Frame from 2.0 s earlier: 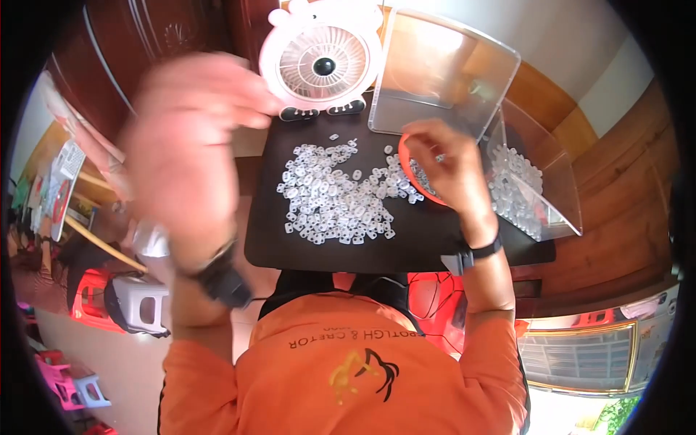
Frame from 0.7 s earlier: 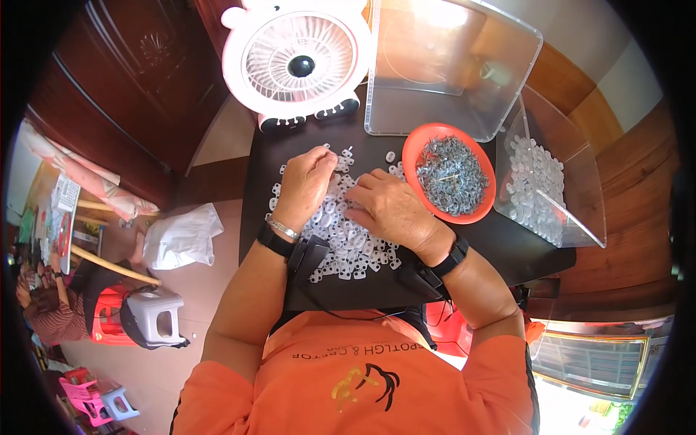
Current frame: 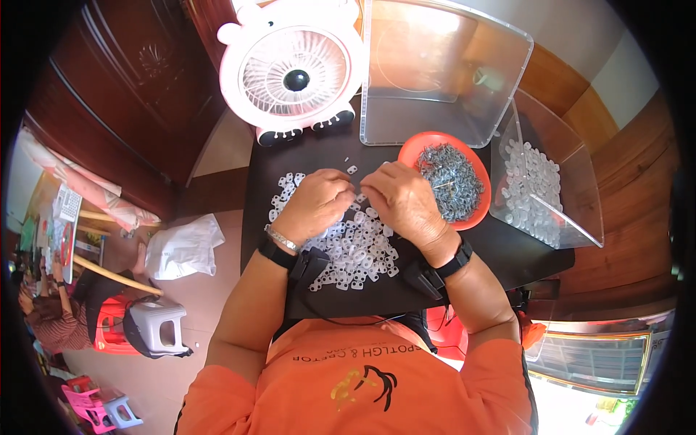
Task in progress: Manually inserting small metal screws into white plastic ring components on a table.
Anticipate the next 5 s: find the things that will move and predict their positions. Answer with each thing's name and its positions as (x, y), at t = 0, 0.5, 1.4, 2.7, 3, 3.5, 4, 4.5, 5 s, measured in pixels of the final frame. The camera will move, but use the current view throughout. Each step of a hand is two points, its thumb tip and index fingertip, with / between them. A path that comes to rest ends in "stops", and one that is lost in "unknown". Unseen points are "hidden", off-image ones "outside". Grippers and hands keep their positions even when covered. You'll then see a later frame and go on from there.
white plastic ring piece: hidden hidden hidden (353, 181) (355, 178) (353, 180) (349, 178) (345, 177) (339, 171)
left hand: (347, 195)/(348, 189) (315, 156)/(325, 162) unknown
right hand: (369, 192)/(373, 189) (358, 216)/(354, 206) (359, 224)/(353, 214) (363, 190)/(364, 181) (369, 185)/(370, 177) (362, 191)/(364, 183) (367, 191)/(368, 183) (415, 170)/(416, 169) (418, 155)/(430, 159)

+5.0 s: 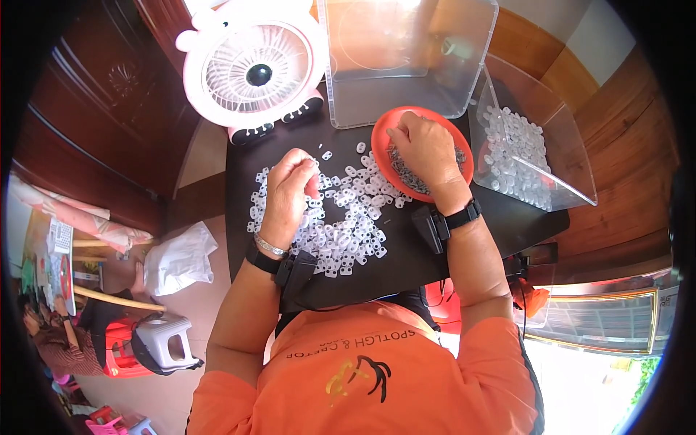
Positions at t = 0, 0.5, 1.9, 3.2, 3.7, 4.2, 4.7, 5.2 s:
white plastic ring piece: (313, 160) (306, 156) (321, 163) (335, 178) (331, 175) (324, 167) (311, 161) (312, 162)
small metal screw: hidden hidden (341, 153) (338, 173) (332, 167) (326, 161) (313, 155) (314, 156)
right hand: (394, 133)/(407, 136) (389, 200)/(395, 197) (352, 156)/(344, 149) (341, 166)/(339, 172) (340, 175)/(344, 177) (342, 168)/(343, 166) (352, 194)/(350, 185) (344, 182)/(347, 179)

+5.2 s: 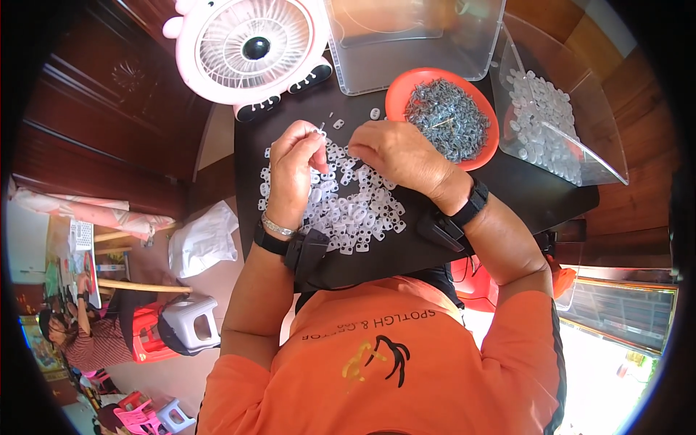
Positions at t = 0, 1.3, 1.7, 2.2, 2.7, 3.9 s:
white plastic ring piece: (321, 133) (331, 138) (339, 143) (341, 145) hidden hidden
white plastic ring piece: hidden (343, 140) (347, 126) (345, 132) (341, 140) hidden
small metal screw: (322, 126) (334, 131) (340, 136) hidden hidden hidden
left hand: (316, 133)/(323, 146) (326, 138)/(336, 150) (336, 144)/(338, 154) (339, 147)/(338, 158) (338, 147)/(341, 157) (336, 146)/(354, 155)
right hand: (357, 152)/(361, 149) (355, 139)/(344, 130) (359, 127)/(350, 118) (356, 137)/(346, 126) (349, 149)/(342, 137) (352, 160)/(349, 146)

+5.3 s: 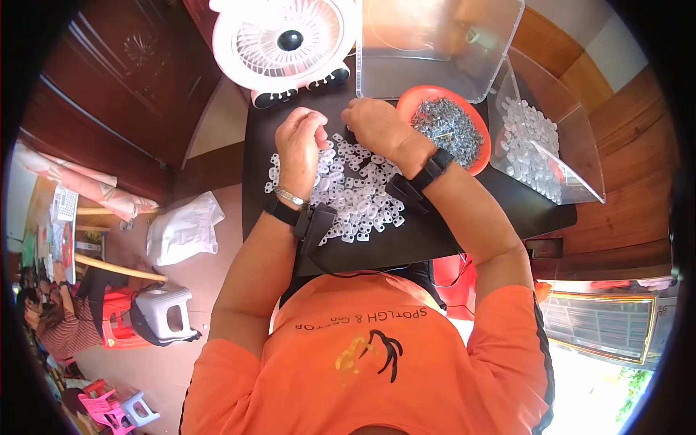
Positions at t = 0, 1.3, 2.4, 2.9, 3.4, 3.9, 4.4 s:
white plastic ring piece: hidden (345, 125) (339, 125) (341, 132) (341, 125) (343, 132) (342, 140)
left hand: (319, 115)/(324, 122) (344, 129)/(349, 138) (334, 124)/(341, 130) (337, 132)/(346, 138) (340, 127)/(347, 138) (339, 133)/(343, 140) (335, 135)/(338, 143)

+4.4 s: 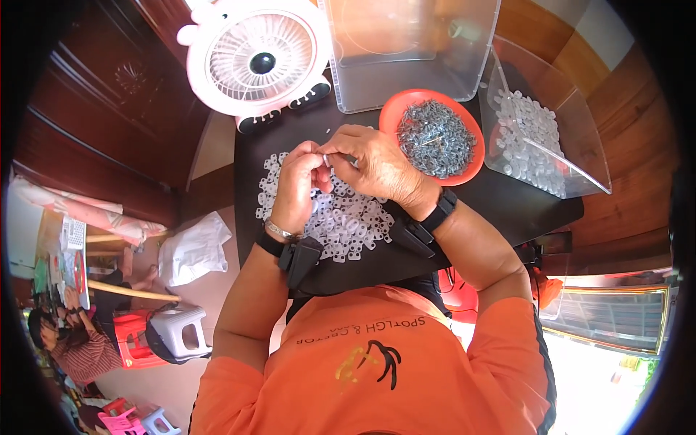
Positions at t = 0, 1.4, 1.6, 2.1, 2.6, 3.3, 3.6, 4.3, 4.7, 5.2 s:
white plastic ring piece: (325, 160) (324, 144) (321, 148) (321, 148) (321, 147) hidden hidden hidden hidden (325, 147)
left hand: (317, 155)/(322, 162) (321, 148)/(328, 157) (321, 149)/(325, 160) (328, 150)/(330, 161) (318, 149)/(321, 161) (207, 222)/(212, 226) (228, 257)/(235, 256) (241, 253)/(246, 248) (225, 245)/(232, 239) (318, 151)/(330, 160)
right hand: (337, 159)/(328, 154) (332, 146)/(328, 148) (331, 149)/(331, 149) (331, 146)/(334, 149) (352, 115)/(352, 112) (410, 144)/(412, 139) (411, 152)/(410, 145) (410, 150)/(411, 146) (417, 140)/(421, 136) (410, 103)/(409, 113)

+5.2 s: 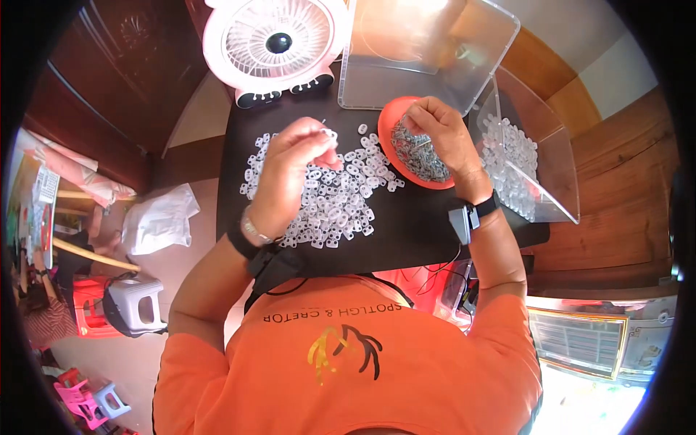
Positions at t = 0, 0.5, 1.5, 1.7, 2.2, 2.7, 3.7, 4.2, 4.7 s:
white plastic ring piece: (329, 134) (336, 153) (337, 162) (336, 161) (329, 149) (336, 136) (333, 136) (330, 135) (312, 132)
small metal screw: hidden (342, 152) (340, 158) (338, 157) (332, 143) (339, 130) (336, 130) (332, 130) (315, 123)
left hand: (322, 137)/(330, 147) (331, 154)/(332, 163) (332, 163)/(330, 171) (332, 164)/(328, 170) (326, 150)/(326, 160) (335, 142)/(330, 146) (331, 138)/(327, 143) (330, 139)/(326, 144) (311, 134)/(314, 145)
right hand: (411, 110)/(408, 120) (350, 139)/(347, 147) (341, 152)/(344, 160) (339, 153)/(344, 160) (360, 131)/(362, 130) (367, 159)/(360, 149) (354, 182)/(349, 173) (353, 188)/(350, 178) (351, 159)/(349, 155)

